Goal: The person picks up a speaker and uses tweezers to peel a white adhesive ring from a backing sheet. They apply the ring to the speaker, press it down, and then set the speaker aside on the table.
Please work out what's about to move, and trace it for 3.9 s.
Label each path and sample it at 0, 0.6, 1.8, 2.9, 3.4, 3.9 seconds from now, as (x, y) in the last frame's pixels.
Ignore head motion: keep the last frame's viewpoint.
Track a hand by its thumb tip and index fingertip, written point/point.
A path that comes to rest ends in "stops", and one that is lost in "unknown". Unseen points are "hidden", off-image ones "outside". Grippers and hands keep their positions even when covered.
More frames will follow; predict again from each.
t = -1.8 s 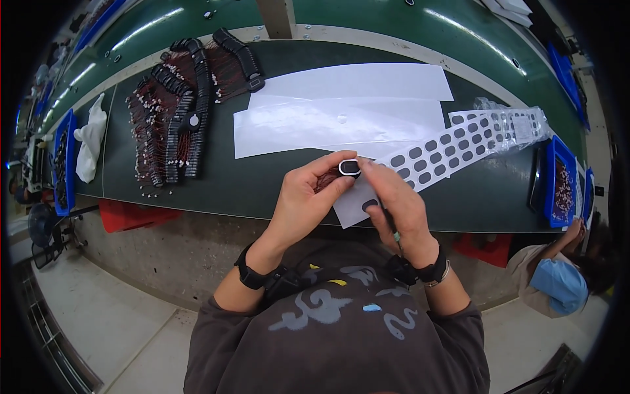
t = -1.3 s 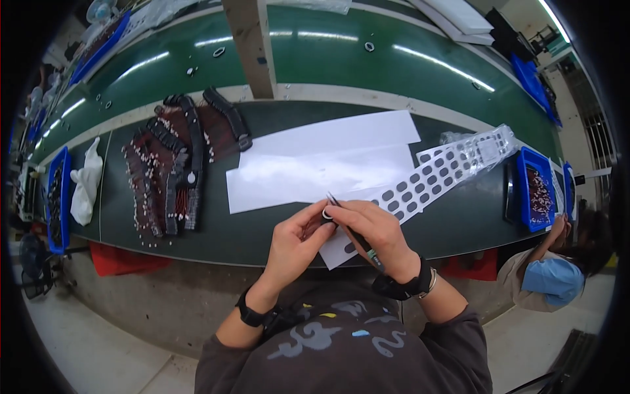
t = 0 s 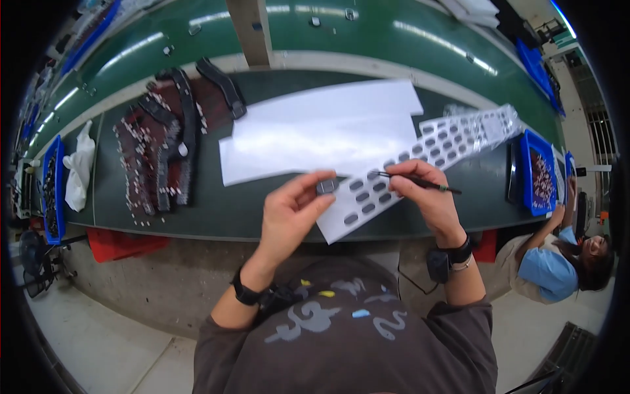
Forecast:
black tweezers: (421, 182) (393, 197) (400, 175) (397, 175) (397, 175) hidden
small black oval speaker: (327, 185) (338, 192) (336, 190) hidden hidden (335, 191)
right hand: (392, 175)/(389, 174) (361, 202)/(369, 203) (379, 167)/(377, 178) (374, 168)/(374, 178) (373, 169)/(373, 178) unknown

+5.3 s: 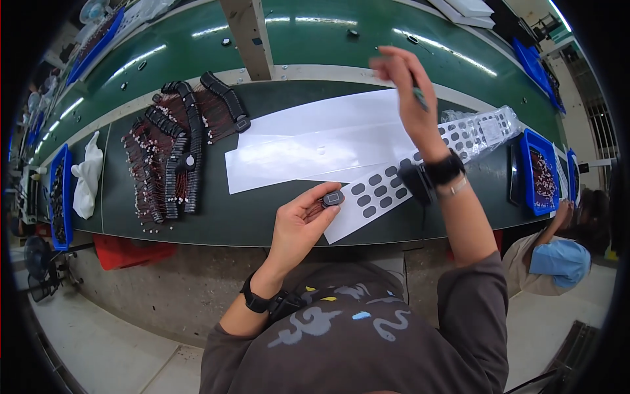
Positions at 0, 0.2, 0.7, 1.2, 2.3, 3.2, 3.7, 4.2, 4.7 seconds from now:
black tweezers: (415, 91) (429, 175) (415, 187) (420, 191) (408, 183) (406, 182) hidden hidden hidden
small black oval speaker: (333, 198) (330, 195) (344, 199) hidden (348, 199) stops
right hand: (397, 66)/(384, 58) (414, 162)/(399, 158) (388, 188)/(393, 191) (391, 196)/(398, 199) (389, 175)/(386, 186) (387, 175)/(384, 186) unknown

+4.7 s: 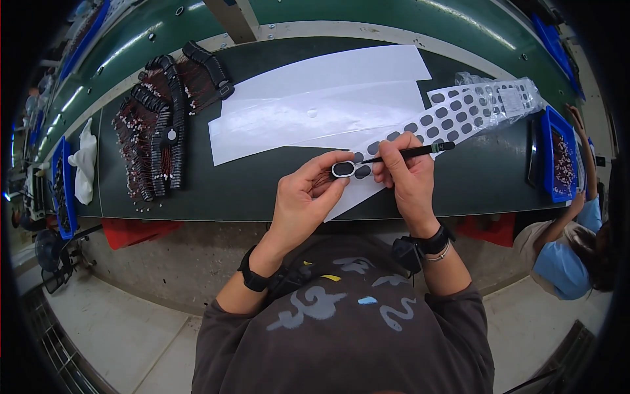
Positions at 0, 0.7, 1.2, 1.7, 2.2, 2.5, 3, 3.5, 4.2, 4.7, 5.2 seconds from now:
black tweezers: hidden (414, 152) (413, 152) (411, 152) (410, 153) (412, 155) (379, 194) (379, 164) (414, 21) (429, 205) (433, 174)
backing sheet of oval adhesive rings: (425, 128) (425, 128) (425, 128) (425, 128) (425, 128) (425, 128) (425, 128) (425, 128) (425, 128) (420, 153) (403, 140)
small black oval speaker: (343, 169) (342, 169) (340, 169) (342, 168) (344, 169) (347, 172) (317, 184) (314, 186) outside stops
small black oval speaker: hidden hidden hidden hidden hidden hidden hidden hidden (355, 154) (355, 154) (306, 162)
left hand: (344, 183)/(347, 156) (344, 177)/(342, 143) (344, 180)/(335, 137) (343, 180)/(336, 138) (342, 180)/(334, 141) (345, 182)/(343, 146) (348, 183)/(335, 129) (355, 168)/(329, 109) (358, 168)/(362, 140) (360, 166)/(362, 135) (316, 171)/(316, 144)

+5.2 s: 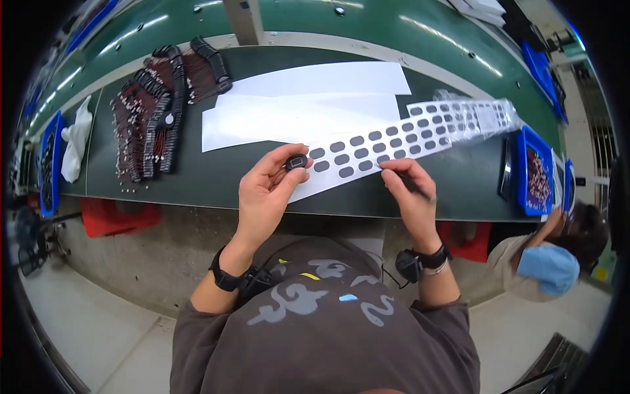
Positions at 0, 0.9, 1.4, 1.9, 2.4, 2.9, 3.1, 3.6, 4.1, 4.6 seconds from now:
black tweezers: (411, 184) (402, 165) (404, 163) (393, 156) (392, 156) (392, 157) (391, 157) (389, 160) (351, 202) (391, 38)
small black oval speaker: (296, 162) (326, 161) (326, 165) (329, 165) (327, 165) (327, 165) (326, 165) (327, 171) (316, 164) (356, 19)
white oval adhesive ring: hidden hidden (342, 168) (331, 166) (328, 167) (328, 166) (327, 166) (327, 172) hidden hidden
left hand: (304, 171)/(307, 147) (329, 171)/(322, 137) (326, 177)/(319, 131) (324, 178)/(313, 124) (324, 178)/(313, 125) (323, 178)/(313, 126) (322, 177)/(314, 127) (330, 183)/(323, 136) (320, 176)/(309, 127) (332, 164)/(338, 128)
right hand: (393, 172)/(391, 160) (368, 164)/(376, 169) (379, 150)/(379, 163) (367, 146)/(367, 160) (363, 147)/(365, 160) (361, 149)/(362, 160) (360, 148)/(361, 159) (374, 148)/(371, 159) (346, 183)/(331, 166) (386, 36)/(375, 35)

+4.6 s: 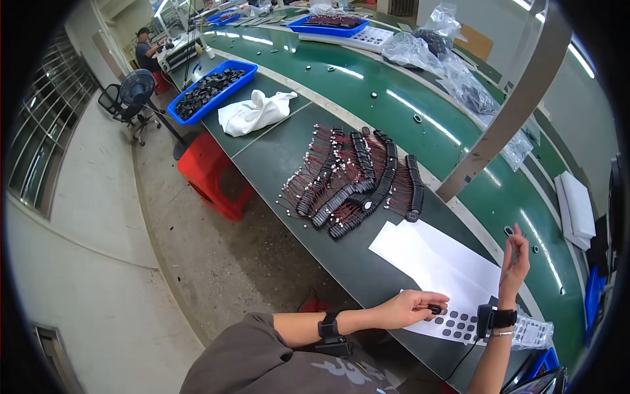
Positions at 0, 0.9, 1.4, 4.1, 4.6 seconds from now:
black tweezers: (515, 251) (459, 323) (457, 322) (463, 308) (464, 308)
small black oval speaker: (509, 230) (495, 217) hidden hidden hidden
small black oval speaker: (434, 308) (417, 298) stops
left hand: (430, 312)/(449, 292) (416, 296)/(428, 291) (415, 293)/(429, 289) (417, 303)/(430, 292) (413, 308)/(429, 290)
right hand: (514, 248)/(508, 243) (441, 312)/(441, 316) (438, 313)/(439, 316) (447, 297)/(445, 304) (449, 297)/(445, 304)

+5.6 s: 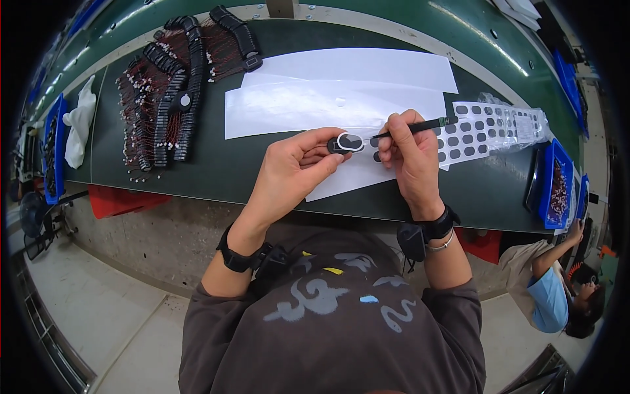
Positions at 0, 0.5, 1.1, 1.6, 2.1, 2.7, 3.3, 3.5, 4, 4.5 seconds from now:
black tweezers: (415, 127) (409, 128) (409, 128) (408, 128) (409, 128) (376, 177) (402, 196) (406, 201) (420, 178) (424, 171)
small black oval speaker: (340, 145) (342, 147) (341, 146) (341, 147) (340, 147) (329, 144) (348, 173) (348, 171) outside outside
white oval adhesive ring: (350, 142) (344, 147) (342, 147) (340, 147) (338, 147) (329, 143) hidden hidden hidden hidden
left hand: (337, 158)/(340, 132) (339, 161)/(345, 135) (339, 161)/(345, 136) (337, 162)/(344, 137) (341, 163)/(345, 138) (330, 150)/(338, 133) (326, 158)/(349, 156) (325, 159)/(349, 157) outside/(356, 2) (245, 73)/(246, 55)

